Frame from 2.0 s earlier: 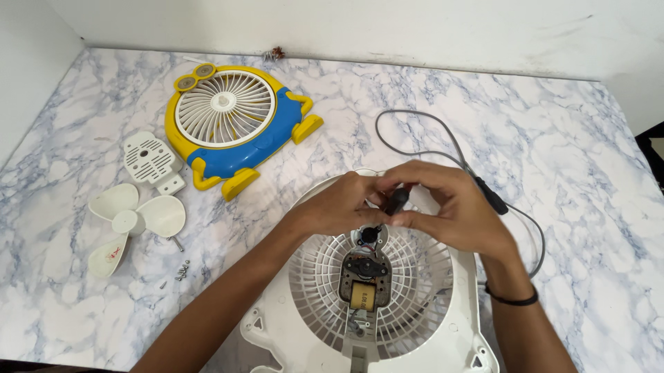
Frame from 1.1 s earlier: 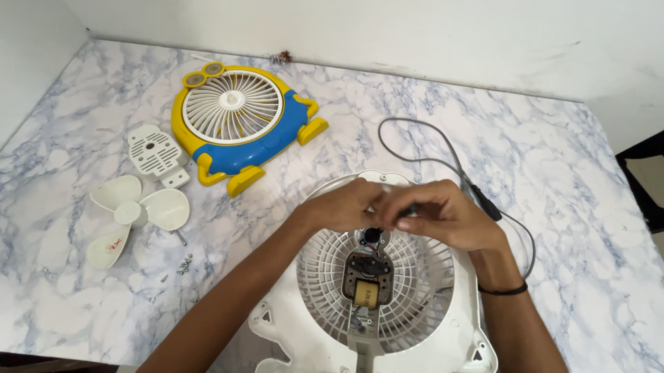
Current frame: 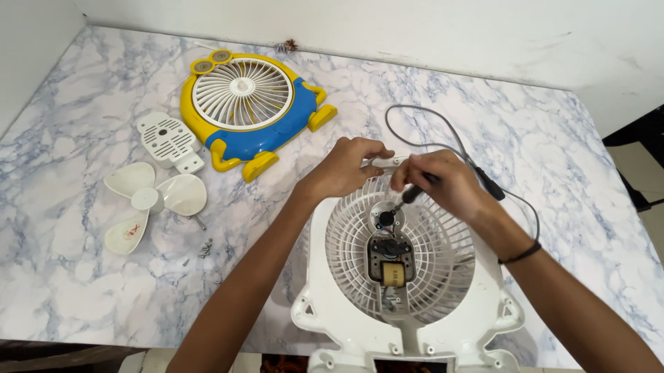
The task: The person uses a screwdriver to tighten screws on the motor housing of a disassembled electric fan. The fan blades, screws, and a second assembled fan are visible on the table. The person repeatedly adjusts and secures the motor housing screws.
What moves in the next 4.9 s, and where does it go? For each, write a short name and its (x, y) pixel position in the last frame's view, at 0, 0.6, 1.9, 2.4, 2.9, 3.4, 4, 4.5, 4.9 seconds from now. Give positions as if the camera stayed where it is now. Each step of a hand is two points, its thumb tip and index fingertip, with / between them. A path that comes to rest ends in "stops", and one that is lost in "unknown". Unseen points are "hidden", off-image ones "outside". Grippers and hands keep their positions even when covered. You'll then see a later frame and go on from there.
black-handled screwdriver: (411, 194) (409, 196) (391, 186) (405, 182) (398, 197) (405, 191) (377, 201) stops
white fan housing with motor: (391, 264) (395, 266) (387, 263) (390, 261) (388, 265) (391, 266) (368, 263) stops
left hand: (382, 174)/(389, 156) (388, 175)/(390, 161) (384, 178)/(378, 165) (382, 175)/(380, 161) (385, 175)/(380, 160) (373, 196)/(387, 159) (347, 192)/(365, 162) stops
right hand: (416, 152)/(426, 185) (429, 153)/(419, 178) (392, 178)/(384, 163) (382, 188)/(392, 178) (398, 163)/(425, 207) (400, 183)/(386, 178) (381, 206)/(384, 202) (383, 205)/(379, 197) (375, 199)/(388, 191)

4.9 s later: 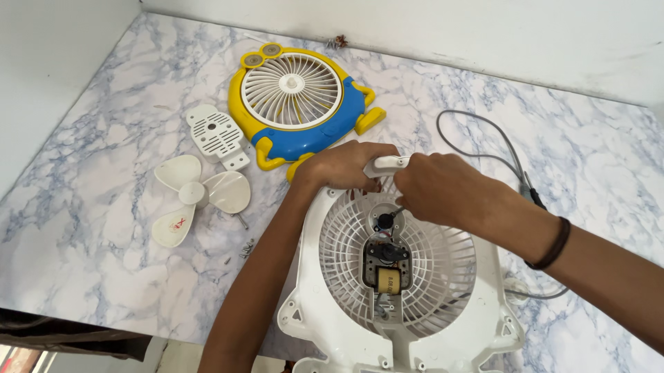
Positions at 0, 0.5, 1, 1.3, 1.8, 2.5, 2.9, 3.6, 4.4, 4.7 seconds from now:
black-handled screwdriver: (403, 207) (410, 192) (414, 186) (401, 206) (414, 195) (415, 185) (416, 191) (428, 186) (408, 180) (412, 180)
left hand: (374, 193)/(395, 166) (376, 191)/(395, 163) (378, 192)/(395, 154) (398, 153)/(404, 134) (389, 203)/(410, 184) (389, 203)/(408, 163) (394, 203)/(396, 180) (391, 199)/(405, 145) (394, 200)/(408, 153) (395, 199)/(411, 155)
right hand: (405, 203)/(420, 197) (411, 202)/(404, 190) (396, 180)/(394, 197) (399, 194)/(379, 207) (391, 195)/(414, 189) (394, 198)/(405, 180) (408, 169)/(402, 189) (403, 205)/(420, 191) (423, 178)/(408, 156) (425, 174)/(413, 150)

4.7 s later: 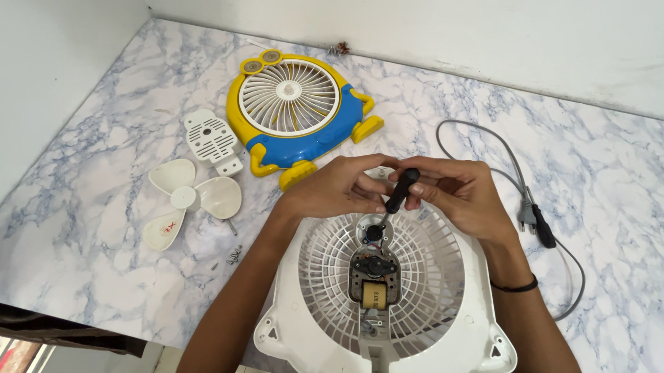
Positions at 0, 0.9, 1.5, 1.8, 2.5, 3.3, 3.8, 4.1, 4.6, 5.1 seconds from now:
black-handled screwdriver: (399, 194) (386, 206) (386, 222) (384, 215) (375, 221) (378, 204) stops
left hand: (381, 212)/(400, 168) (371, 227)/(388, 204) (366, 235)/(380, 222) (367, 243)/(384, 216) (366, 228)/(383, 219) (369, 224)/(380, 212) (369, 236)/(375, 189) (368, 218)/(375, 177) (373, 242)/(380, 185) (370, 216)/(382, 190)
right hand: (413, 188)/(401, 163) (401, 206)/(387, 182) (399, 227)/(385, 203) (373, 228)/(391, 206) (387, 227)/(363, 211) (377, 214)/(365, 188) (372, 213)/(393, 197) (373, 219)/(373, 188) (372, 213)/(399, 202) (389, 223)/(375, 191)

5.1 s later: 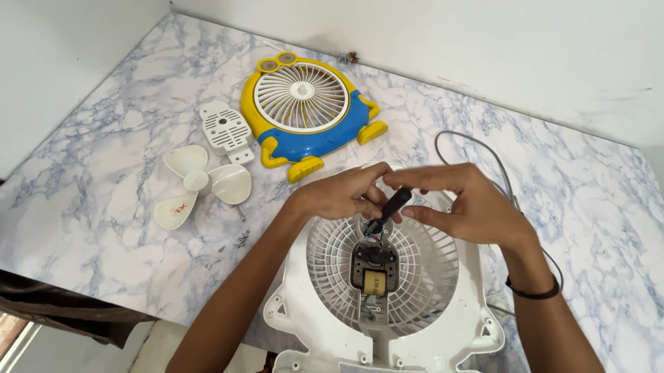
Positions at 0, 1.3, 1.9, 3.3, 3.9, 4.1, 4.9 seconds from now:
black-handled screwdriver: (392, 205) (343, 228) (341, 287) (394, 217) (396, 215) (398, 215) (389, 210)
left hand: (378, 214)/(391, 191) (373, 213)/(384, 192) (381, 183)/(385, 174) (372, 233)/(387, 217) (370, 229)/(388, 212) (375, 231)/(391, 205) (380, 222)/(377, 179)
right hand: (403, 216)/(392, 186) (398, 235)/(386, 220) (358, 294)/(339, 284) (397, 222)/(394, 203) (395, 222)/(393, 203) (397, 223)/(394, 202) (370, 223)/(375, 190)

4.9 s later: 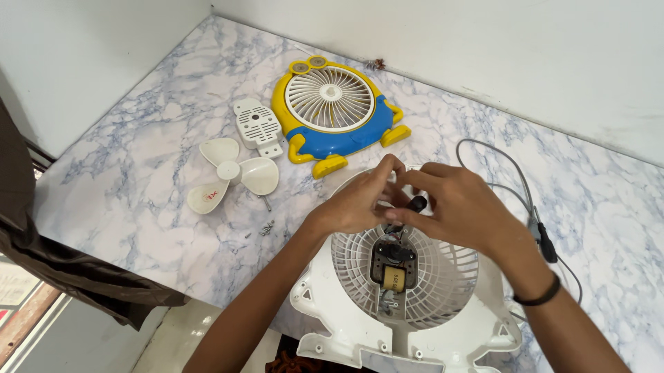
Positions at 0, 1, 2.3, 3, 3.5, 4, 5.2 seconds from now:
black-handled screwdriver: (411, 208) (406, 193) (412, 191) (417, 191) (441, 132) (470, 130) (458, 138)
white fan housing with motor: (394, 268) (396, 272) (400, 259) (399, 257) (427, 198) (430, 188) (431, 186)
left hand: (400, 221)/(400, 179) (405, 216)/(403, 175) (408, 209)/(413, 175) (401, 209)/(406, 194) (428, 150)/(437, 135) (441, 153)/(452, 137) (436, 149)/(443, 142)
right hand: (393, 218)/(398, 188) (401, 197)/(403, 175) (412, 187)/(411, 173) (412, 193)/(414, 180) (439, 134)/(441, 121) (466, 134)/(475, 118) (457, 139)/(461, 127)

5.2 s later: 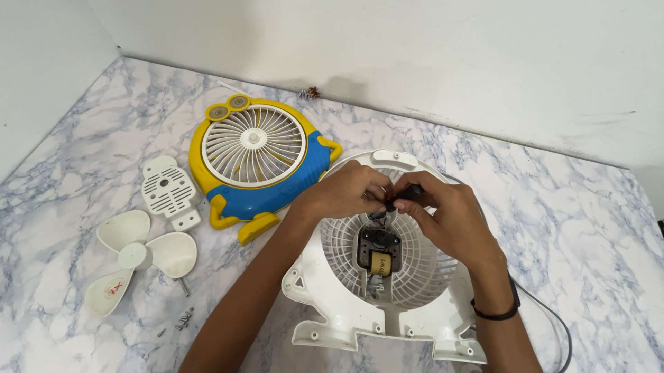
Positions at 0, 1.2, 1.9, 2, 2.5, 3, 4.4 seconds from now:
black-handled screwdriver: (400, 198) (398, 201) (399, 202) (398, 203) (395, 209) (378, 214) (393, 210)
left hand: (380, 210)/(387, 199) (380, 215)/(386, 202) (380, 216)/(387, 202) (379, 217)/(388, 203) (373, 175)/(381, 165) (368, 174)/(380, 159) (377, 178)/(381, 164)
right hand: (397, 205)/(400, 189) (396, 206)/(396, 188) (397, 207)/(397, 192) (395, 210)/(395, 193) (400, 216)/(399, 206) (377, 219)/(384, 211) (399, 211)/(402, 204)

